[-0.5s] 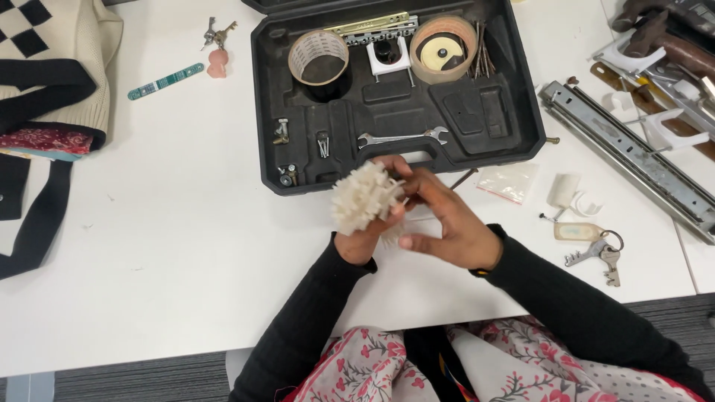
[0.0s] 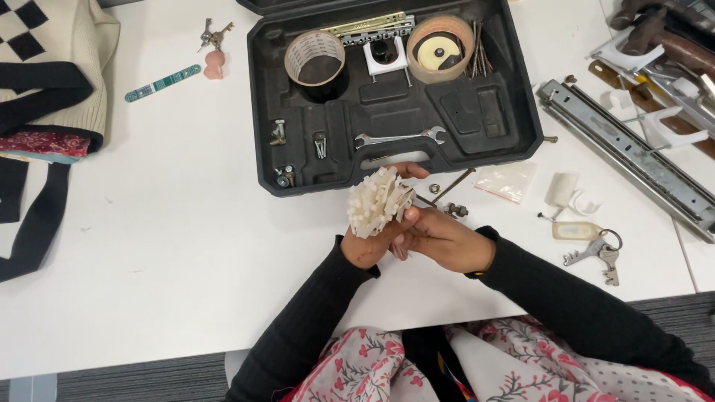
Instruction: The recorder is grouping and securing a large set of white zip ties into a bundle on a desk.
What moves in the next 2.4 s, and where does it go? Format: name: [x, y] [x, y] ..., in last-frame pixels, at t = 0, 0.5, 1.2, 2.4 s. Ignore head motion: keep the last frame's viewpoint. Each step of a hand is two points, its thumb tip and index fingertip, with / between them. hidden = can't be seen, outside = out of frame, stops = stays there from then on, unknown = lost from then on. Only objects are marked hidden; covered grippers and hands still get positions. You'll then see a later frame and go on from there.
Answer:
bundle of white zip ties: [379, 204] [381, 198] [388, 196] [346, 162]
left hand: [419, 212]/[419, 176] [413, 210]/[425, 187] [388, 235]/[401, 211] [351, 182]/[360, 200]
right hand: [398, 239]/[396, 249] [393, 238]/[402, 256] [397, 240]/[389, 231] [422, 196]/[424, 192]

